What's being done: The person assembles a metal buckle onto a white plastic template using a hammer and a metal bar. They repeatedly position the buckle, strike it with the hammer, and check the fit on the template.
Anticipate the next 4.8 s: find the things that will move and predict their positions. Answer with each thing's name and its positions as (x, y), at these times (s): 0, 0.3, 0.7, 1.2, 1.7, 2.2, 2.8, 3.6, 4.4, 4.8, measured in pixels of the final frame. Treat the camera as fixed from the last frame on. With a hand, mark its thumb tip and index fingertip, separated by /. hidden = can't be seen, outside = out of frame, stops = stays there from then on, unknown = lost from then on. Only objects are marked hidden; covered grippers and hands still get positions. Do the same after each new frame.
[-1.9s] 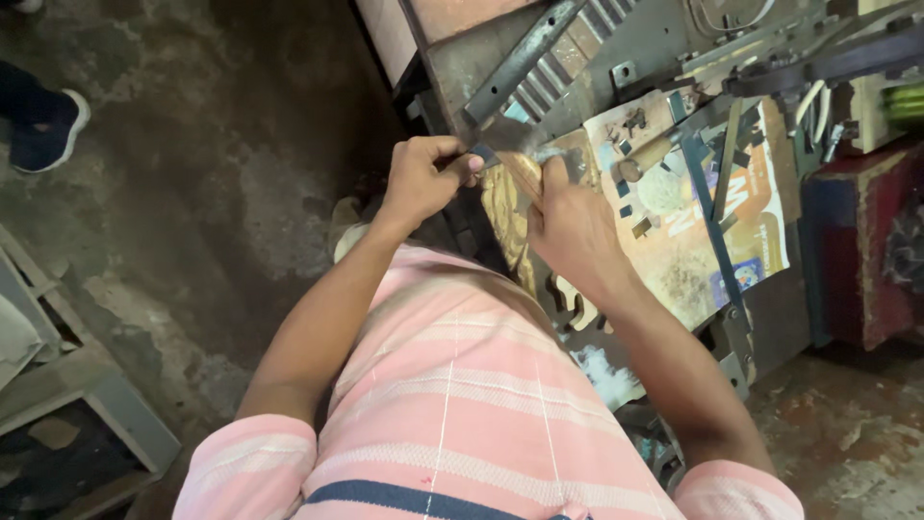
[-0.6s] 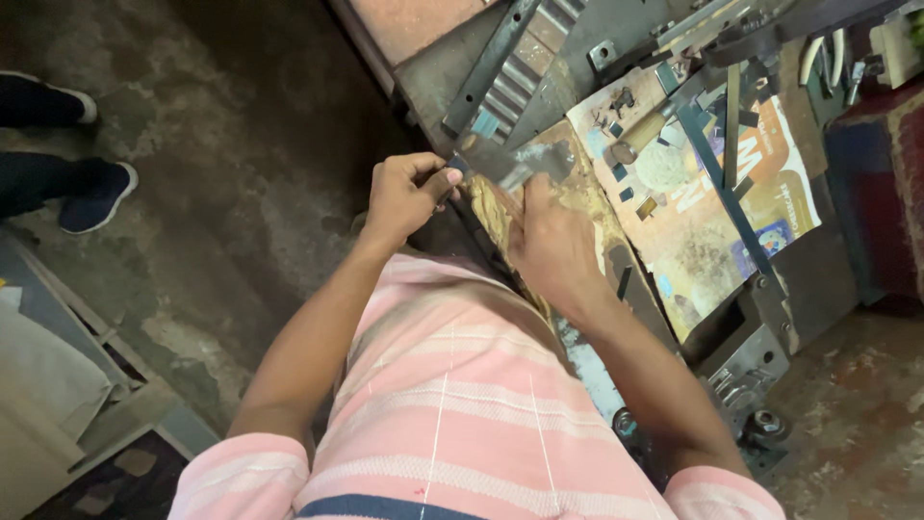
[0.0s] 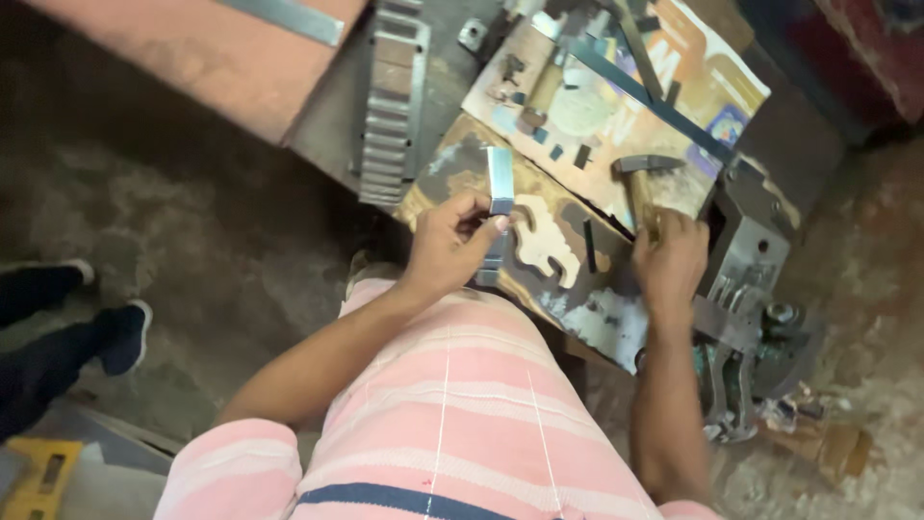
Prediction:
bent blue steel strip: (500, 214) (561, 236) (588, 226) (581, 220) (577, 222) (573, 225) (570, 223) (692, 270) (754, 270) (751, 269)
long steel lever of the bending machine: hidden (679, 451) (679, 451) (679, 451) (679, 451) (679, 451) (679, 451) hidden outside (587, 511)
left hand: (503, 223)/(500, 215) (566, 222)/(555, 212) (552, 232)/(559, 170) (541, 262)/(563, 181) (541, 262)/(560, 186) (541, 259)/(554, 198) (543, 256)/(550, 202) (644, 286)/(651, 275) (751, 264)/(763, 264) (745, 258)/(754, 259)
right hand: (629, 231)/(649, 211) (562, 281)/(586, 259) (622, 279)/(624, 268) (617, 259)/(616, 244) (609, 255)/(609, 244) (608, 254)/(607, 241) (602, 252)/(606, 240) (748, 279)/(767, 265) outside outside

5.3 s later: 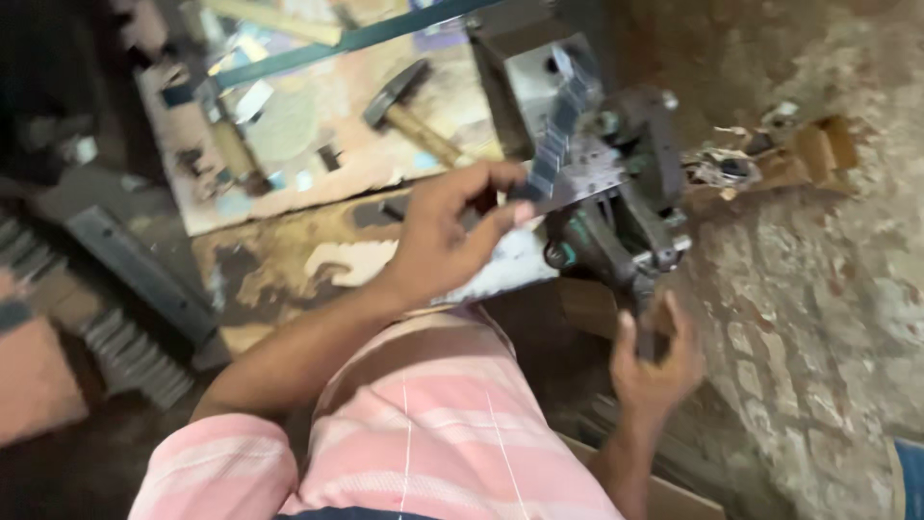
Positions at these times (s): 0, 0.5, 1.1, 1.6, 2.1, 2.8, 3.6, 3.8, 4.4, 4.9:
bent blue steel strip: (554, 142) (338, 309) (322, 262) (324, 264) (336, 267) (333, 278) (315, 274) (318, 274) (327, 274) (334, 274)
pale notched cut-out template: (355, 263) (355, 263) (358, 270) (360, 271) (372, 273) (370, 282) (363, 288) (359, 294) (355, 292) (370, 280)
thin black marking stick: (393, 212) (393, 212) (393, 212) (393, 212) (392, 203) (387, 219) (334, 267) (330, 281) (322, 281) (402, 213)
long steel lever of the bending machine: (648, 321) (608, 346) (608, 346) (608, 346) (608, 346) (608, 346) hidden hidden hidden hidden
left hand: (520, 209)/(521, 180) (301, 323)/(322, 308) (337, 319)/(287, 254) (325, 301)/(296, 259) (325, 304)/(305, 264) (325, 314)/(307, 270) (321, 313)/(307, 270) (319, 311)/(304, 275) (318, 306)/(303, 275) (325, 309)/(306, 269)
right hand: (617, 314)/(658, 296) (384, 293)/(358, 289) (360, 265)/(339, 258) (350, 270)/(337, 259) (366, 205)/(369, 192) (353, 231)/(357, 238) (307, 308)/(282, 297) (320, 317)/(296, 311) (304, 319)/(297, 314) (379, 242)/(373, 235)

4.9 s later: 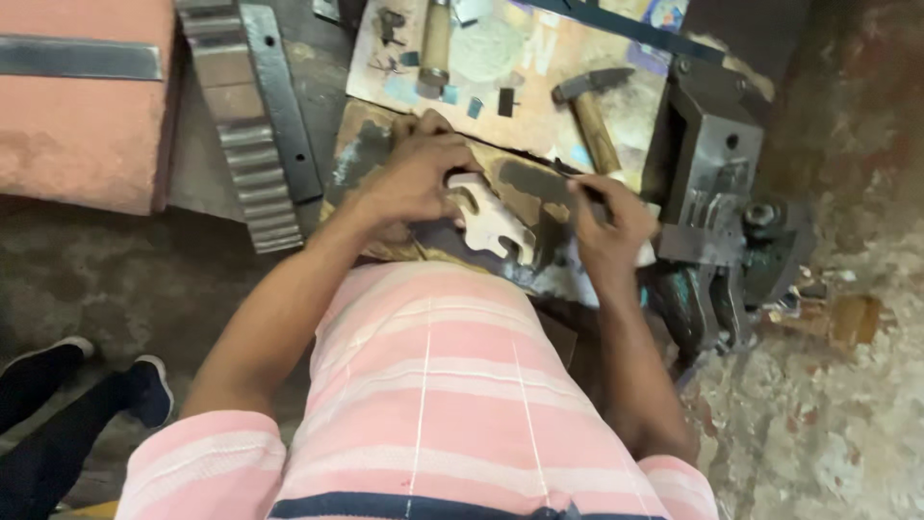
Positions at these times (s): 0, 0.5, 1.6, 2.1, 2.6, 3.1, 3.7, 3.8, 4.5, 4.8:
bent blue steel strip: (498, 195) (498, 186) (734, 161) (729, 172) (724, 176) (724, 180) (723, 161) (790, 180) (610, 252) (575, 249)
thin black marking stick: (573, 178) (558, 204) stops
long steel lever of the bending machine: hidden hidden (595, 467) (599, 482) (583, 428) (586, 438) (596, 431) (626, 425) (647, 396) (647, 396)
left hand: (464, 221)/(476, 175) (472, 207)/(483, 154) (713, 191)/(730, 184) (713, 179)/(735, 173) (712, 169)/(736, 170) (701, 163)/(729, 176) (720, 155)/(751, 169) (751, 184)/(781, 184) (509, 195)/(468, 146) (525, 218)/(514, 184)
right hand: (578, 191)/(583, 183) (510, 204)/(513, 183) (600, 502)/(610, 517) (620, 515)/outside (591, 481)/(600, 504) (588, 480)/(599, 497) (591, 469)/(598, 482) (628, 456)/(641, 462) (622, 238)/(602, 241) (586, 226)/(574, 224)

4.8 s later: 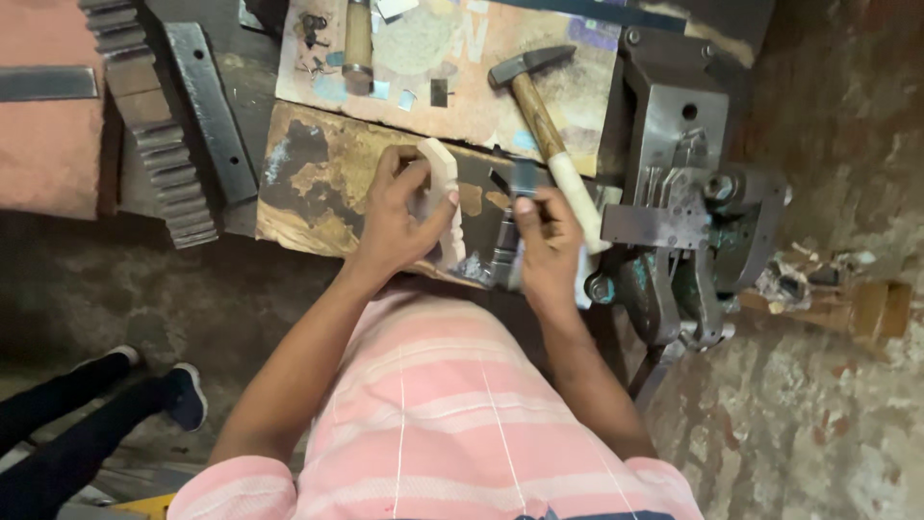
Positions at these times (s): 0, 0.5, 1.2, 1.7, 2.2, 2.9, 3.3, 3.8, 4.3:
hammer with white-wrapped wooden handle: (547, 134) (547, 134) (547, 134) (547, 134) (547, 134) (547, 134) (560, 96) outside outside
bent blue steel strip: (513, 224) (452, 221) (445, 222) (442, 208) (444, 210) (388, 157) outside outside outside
pale notched cut-out template: (443, 202) (430, 223) (417, 224) (412, 224) (384, 233) (307, 171) (326, 166) stops
left hand: (452, 195)/(439, 163) (428, 234)/(426, 195) (416, 234)/(417, 200) (411, 248)/(396, 222) (383, 269)/(365, 231) (365, 203)/(347, 137) outside outside outside
right hand: (519, 200)/(512, 200) (458, 198)/(450, 191) (449, 200)/(448, 204) (444, 206)/(445, 214) (444, 236)/(445, 214) (388, 165)/(400, 162) (525, 80)/(549, 51) outside outside

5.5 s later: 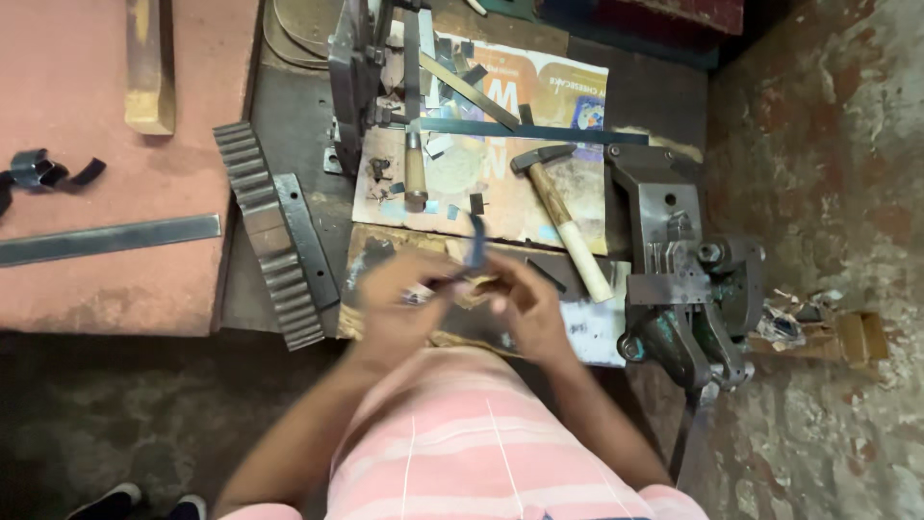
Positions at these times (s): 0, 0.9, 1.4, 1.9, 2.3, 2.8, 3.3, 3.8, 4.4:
hammer with white-wrapped wooden handle: (559, 214) (559, 214) (559, 214) (559, 214) (559, 214) (559, 214) (559, 214) (559, 214) (562, 194)
bent blue steel strip: (465, 263) (511, 304) (509, 303) (508, 305) (512, 293) (529, 311) (542, 313) (443, 268) (345, 10)
pale notched cut-out template: (450, 290) (495, 304) (487, 305) (490, 308) (496, 298) (514, 319) (520, 321) (480, 304) (430, 282)
left hand: (456, 290)/(456, 268) (503, 309)/(486, 281) (497, 311)/(477, 278) (503, 317)/(479, 283) (514, 319)/(487, 292) (521, 343)/(501, 315) (516, 344)/(500, 320) (442, 285)/(444, 262) outside/(355, 3)
right hand: (494, 294)/(490, 266) (521, 295)/(514, 296) (516, 292)/(513, 289) (512, 292)/(510, 291) (516, 298)/(519, 300) (531, 328)/(529, 320) (541, 338)/(539, 328) (474, 289)/(465, 275) (542, 165)/(553, 156)

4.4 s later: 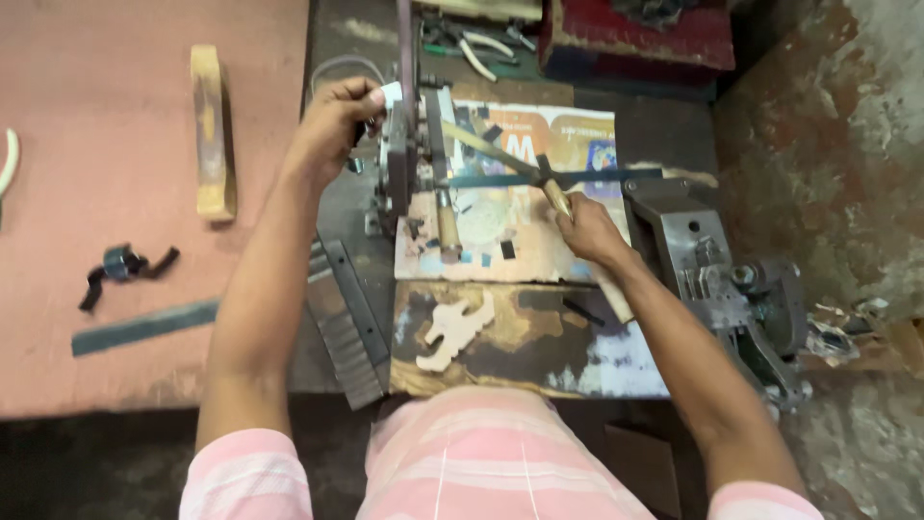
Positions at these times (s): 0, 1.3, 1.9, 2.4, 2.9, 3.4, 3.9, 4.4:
hammer with white-wrapped wooden handle: (582, 238) (486, 111) (596, 287) stops
bent blue steel strip: (375, 107) (378, 101) (465, 319) (531, 358) (552, 276) (537, 339) (541, 355) (547, 357)
pale notched cut-out template: (453, 329) (453, 329) (453, 329) (449, 359) (486, 346) (513, 363) (523, 365) (521, 372)
left hand: (380, 98)/(383, 101) (390, 85)/(399, 85) (463, 339)/(461, 322) (492, 344)/(492, 320) (498, 350)/(483, 331) (524, 360)/(503, 341) (535, 369)/(511, 349) (528, 367)/(506, 346)
right hand: (560, 214)/(569, 205) (495, 131)/(487, 115) (542, 330)/(537, 309) (549, 360)/(549, 354) (549, 282)/(565, 277) (543, 332)/(526, 316) (547, 345)/(536, 338) (549, 341)/(540, 334)

